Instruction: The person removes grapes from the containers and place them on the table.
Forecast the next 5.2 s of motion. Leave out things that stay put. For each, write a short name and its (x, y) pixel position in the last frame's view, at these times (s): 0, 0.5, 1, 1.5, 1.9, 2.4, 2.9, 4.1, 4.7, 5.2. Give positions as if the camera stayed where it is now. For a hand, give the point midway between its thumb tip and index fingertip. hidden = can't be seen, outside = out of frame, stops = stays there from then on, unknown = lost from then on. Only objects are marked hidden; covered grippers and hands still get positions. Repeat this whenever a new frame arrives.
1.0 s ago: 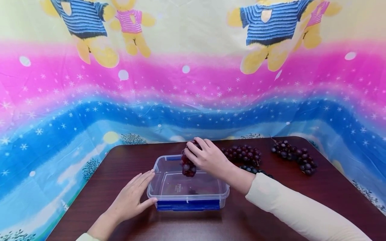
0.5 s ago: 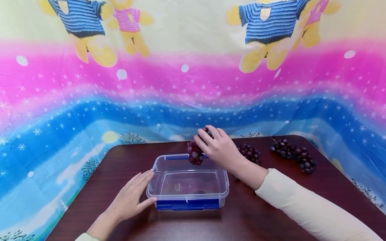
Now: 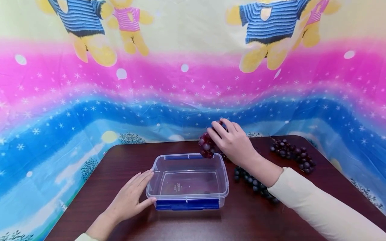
bunch of red grapes: (210, 143) (228, 136) (248, 135) (264, 138) (275, 145) (285, 150) (295, 157) (301, 171) (302, 177) (303, 181)
right hand: (215, 131) (237, 125) (258, 128) (273, 131) (283, 135) (297, 141) (305, 147) (313, 171) (315, 182) (316, 189)

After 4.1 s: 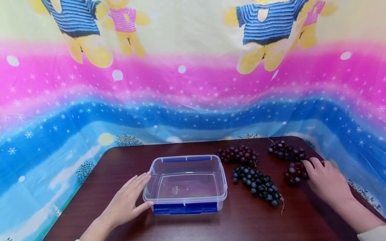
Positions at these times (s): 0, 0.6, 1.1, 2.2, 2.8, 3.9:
bunch of red grapes: (299, 173) (300, 178) (302, 182) (303, 186) stops
right hand: (311, 172) (314, 184) (315, 190) (312, 196) (309, 197) unknown

